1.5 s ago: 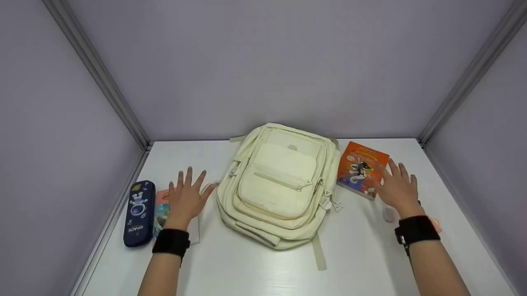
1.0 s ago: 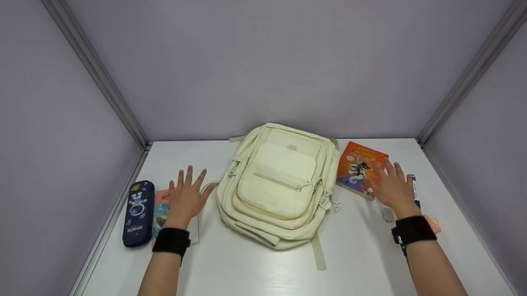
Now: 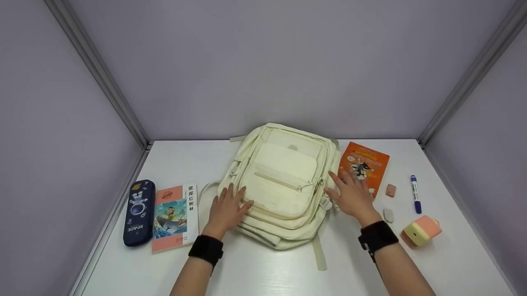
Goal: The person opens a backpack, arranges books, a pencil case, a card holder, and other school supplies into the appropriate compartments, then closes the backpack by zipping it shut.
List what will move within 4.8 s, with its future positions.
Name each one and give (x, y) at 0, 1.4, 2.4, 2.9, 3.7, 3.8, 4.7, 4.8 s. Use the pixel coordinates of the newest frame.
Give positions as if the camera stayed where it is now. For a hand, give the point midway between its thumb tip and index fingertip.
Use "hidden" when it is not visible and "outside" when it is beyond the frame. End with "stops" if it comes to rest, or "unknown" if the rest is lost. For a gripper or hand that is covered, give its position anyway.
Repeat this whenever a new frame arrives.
left hand: (249, 193) (270, 220) (279, 218) (273, 208) (271, 206) unknown
right hand: (327, 179) (317, 202) (340, 190) (336, 196) (335, 195) (334, 194) (341, 188) (340, 189)

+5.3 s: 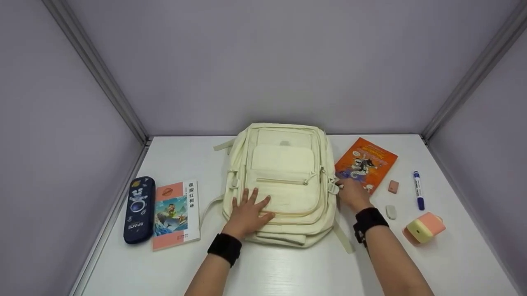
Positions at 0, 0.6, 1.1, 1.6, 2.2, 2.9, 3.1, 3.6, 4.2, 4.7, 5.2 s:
right hand: (336, 185) (341, 185) (342, 204) (341, 217) (341, 214) (334, 231) (326, 233) (314, 234) (318, 228) (318, 229) (320, 220)

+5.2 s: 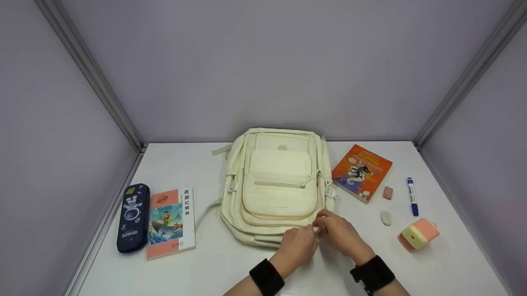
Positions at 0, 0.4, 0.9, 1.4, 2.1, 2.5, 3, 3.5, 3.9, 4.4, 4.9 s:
left hand: (312, 236) (308, 237) (299, 240) (283, 236) (259, 238) (246, 234) (248, 232) (252, 228) (242, 225) (229, 221) (221, 211)
right hand: (317, 227) (315, 225) (316, 222) (317, 221) (319, 223) (320, 222) (314, 228) (297, 223) (298, 224) stops

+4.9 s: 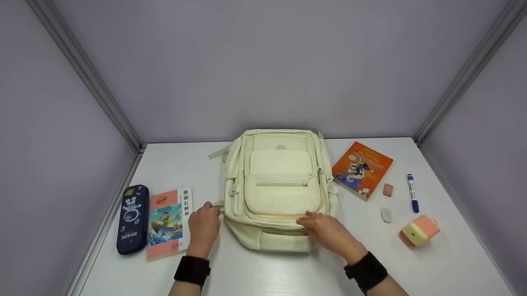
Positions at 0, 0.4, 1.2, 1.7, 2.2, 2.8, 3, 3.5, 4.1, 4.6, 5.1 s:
left hand: (221, 211) (223, 211) (221, 211) (220, 199) (221, 190) (240, 199) (264, 220) (270, 219) (270, 218) (267, 195) (247, 175)
right hand: (301, 224) (294, 224) (282, 228) unknown

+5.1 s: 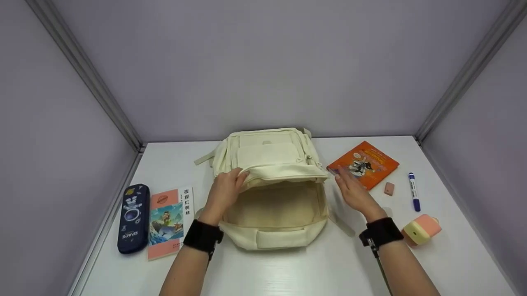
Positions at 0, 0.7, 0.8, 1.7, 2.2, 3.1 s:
orange book: (364, 167) (359, 174) (358, 180) (358, 185) (359, 186) (360, 176)
left hand: (248, 175) (239, 163) (239, 164) (239, 165) (239, 165) (238, 158)
right hand: (336, 171) (347, 200) (351, 207) (372, 203) (370, 201) (384, 176)

